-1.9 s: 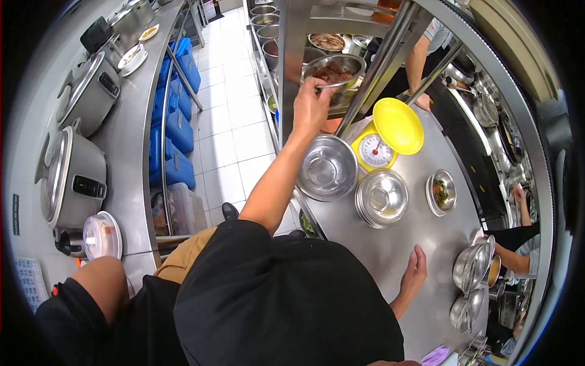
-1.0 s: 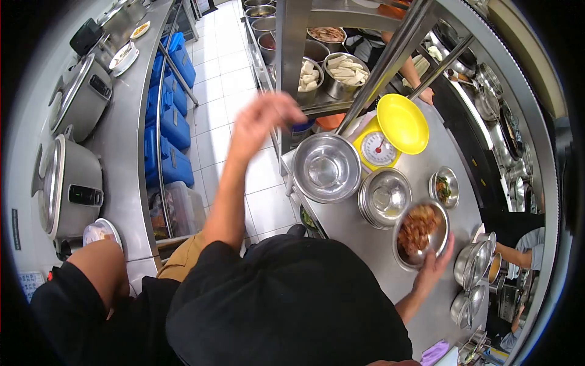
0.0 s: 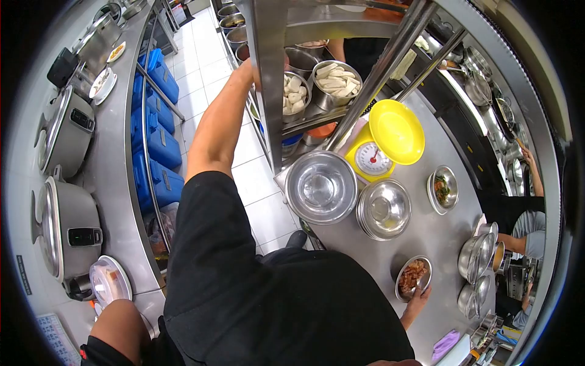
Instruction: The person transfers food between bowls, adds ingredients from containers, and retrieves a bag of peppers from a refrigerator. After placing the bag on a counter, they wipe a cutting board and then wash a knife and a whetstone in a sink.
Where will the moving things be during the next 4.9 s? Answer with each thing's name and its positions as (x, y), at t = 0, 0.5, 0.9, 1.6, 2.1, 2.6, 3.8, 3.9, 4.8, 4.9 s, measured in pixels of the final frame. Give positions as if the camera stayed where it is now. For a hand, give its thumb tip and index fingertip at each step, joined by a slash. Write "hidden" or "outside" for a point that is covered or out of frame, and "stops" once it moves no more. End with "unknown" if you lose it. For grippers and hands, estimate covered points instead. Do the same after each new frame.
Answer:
shallow steel mixing bowl: (413, 278) (413, 278) (415, 275) (428, 295) (439, 273) (456, 227) (440, 288) (440, 288) (433, 290) (431, 291)
deep steel pot for meat chunks: (299, 61) (275, 85) (238, 126) (415, 277) (395, 274) (395, 274) (406, 279) (414, 286) (437, 282) (441, 283)
left hand: (286, 67)/(286, 65) (247, 51)/(242, 49) (193, 152)/(182, 147) (395, 293)/(398, 289) (379, 290)/(383, 262) (367, 250)/(362, 218) (405, 275)/(409, 258) (418, 292)/(419, 265) (435, 289)/(453, 278) (439, 288)/(456, 274)
right hand: (419, 287)/(427, 281) (419, 288)/(427, 282) (426, 283)/(433, 275) (432, 305)/(432, 299) (449, 285)/(454, 274) (463, 235)/(479, 218) (423, 287)/(430, 273) (426, 287)/(432, 273) (438, 283)/(441, 272) (438, 287)/(441, 277)

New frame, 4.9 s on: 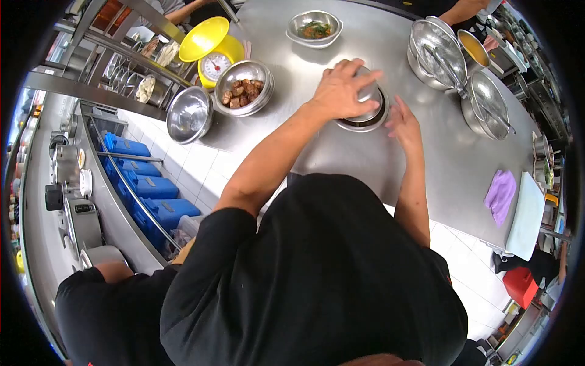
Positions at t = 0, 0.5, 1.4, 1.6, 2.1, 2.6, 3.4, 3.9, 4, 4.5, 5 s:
shallow steel mixing bowl: (366, 114) (344, 102) (346, 103) (344, 103) (343, 102) (343, 102) (343, 102) (342, 80) (321, 82) (285, 80) (348, 65)
shallow steel mixing bowl: (243, 87) (243, 87) (247, 86) (249, 86) (256, 68) (283, 92) (250, 80) (245, 88) stops
deep steel pot for meat chunks: (361, 95) (290, 108) (291, 120) (291, 120) (291, 120) (291, 120) (291, 120) (291, 120) (291, 120) (289, 119) (297, 109)
left hand: (375, 104)/(379, 72) (264, 101)/(284, 94) (223, 81)/(216, 76) (226, 83)/(219, 81) (224, 65)/(223, 56) (240, 103)/(255, 89) (223, 90)/(210, 94) (259, 114)/(264, 103) (258, 115)/(264, 102) (275, 136)/(266, 115) (301, 130)/(287, 124)
right hand: (395, 112)/(396, 100) (340, 94)/(341, 81) (351, 89)/(349, 79) (336, 89)/(335, 79) (309, 67)/(314, 55) (307, 89)/(281, 66) (376, 85)/(380, 74) (376, 68)/(372, 47) (354, 71)/(347, 50) (321, 72)/(294, 54) (385, 67)/(382, 42)

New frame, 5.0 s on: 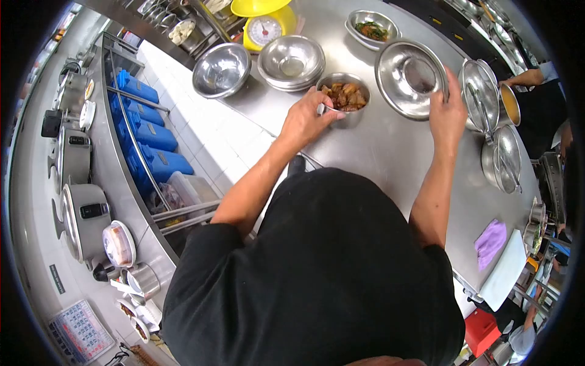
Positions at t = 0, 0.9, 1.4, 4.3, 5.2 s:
shallow steel mixing bowl: (411, 79) (394, 104) (284, 61) stops
deep steel pot for meat chunks: (343, 100) (272, 86) (147, 105) (187, 15) (187, 15)
steel pot of chopped red chili: hidden hidden hidden (178, 26) (162, 39)
small metal spoon: hidden hidden hidden (173, 25) (174, 37)
left hand: (340, 121)/(327, 110) (276, 119)/(263, 112) (159, 121)/(151, 124) unknown
right hand: (440, 94)/(446, 70) (423, 98)/(426, 78) (343, 19)/(353, 8) unknown

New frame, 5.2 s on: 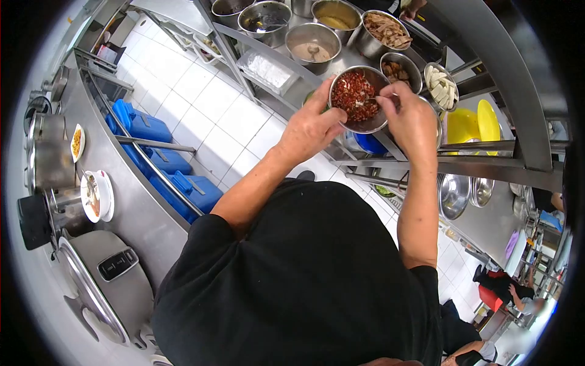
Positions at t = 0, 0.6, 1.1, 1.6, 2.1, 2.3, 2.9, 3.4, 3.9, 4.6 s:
steel pot of chopped red chili: (359, 99) (373, 106) (373, 112) (376, 110) (378, 105) (379, 105) (378, 109) (380, 105) (369, 81) (348, 76)
small metal spoon: (370, 100) (385, 94) (388, 96) (389, 104) (386, 110) (391, 97) (384, 100) (390, 99) (368, 85) (368, 85)
left hand: (340, 131)/(342, 120) (354, 135)/(356, 126) (347, 135)/(350, 128) (350, 134)/(354, 127) (355, 131)/(356, 123) (355, 129)/(357, 121) (351, 129)/(354, 122) (353, 127)/(356, 119) (351, 112)/(350, 101) (283, 138)/(272, 115)
right hand: (382, 99)/(385, 98) (397, 109)/(403, 114) (406, 124)/(406, 121) (405, 127)/(406, 130) (406, 121)/(407, 124) (410, 120)/(409, 120) (409, 119)/(402, 109) (412, 114)/(412, 112) (402, 102)/(407, 80) (329, 153)/(323, 142)

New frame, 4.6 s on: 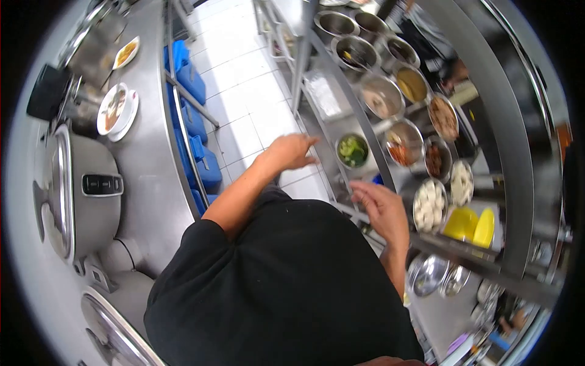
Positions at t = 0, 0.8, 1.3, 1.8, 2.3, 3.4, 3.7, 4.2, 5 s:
left hand: (318, 162)/(318, 138) (208, 35)/(212, 33) (195, 20)/(189, 23) outside outside outside outside outside outside
right hand: (357, 194)/(356, 184) outside outside outside outside unknown

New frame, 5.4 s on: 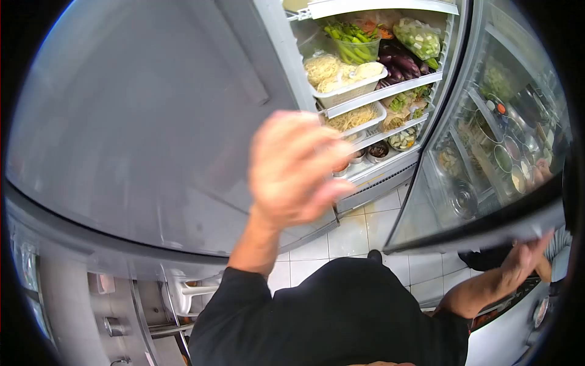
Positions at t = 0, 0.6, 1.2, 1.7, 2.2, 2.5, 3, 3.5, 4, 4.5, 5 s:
glass refrigerator door: (484, 146) (481, 86) stops
clear plastic tub of green peppers: (354, 43) (354, 43) (356, 41) (358, 43) (370, 32) (376, 29) (399, 40) stops
left hand: (356, 184)/(345, 150) (282, 62)/(264, 45) (282, 78)/(263, 55) (275, 84)/(256, 66) (286, 77)/(269, 59) (284, 79)/(268, 60) (289, 75)/(272, 58) (289, 75)/(275, 55) (284, 81)/(273, 61) stops
right hand: (526, 254)/(546, 198) (529, 132)/(537, 124) (374, 53)/(378, 35) (371, 50)/(379, 42) (384, 34)/(389, 32) (387, 28)/(394, 25) (410, 39)/(417, 40) (405, 43)/(407, 29) (307, 38)/(310, 23) (284, 24)/(285, 19) (285, 26)/(286, 16)

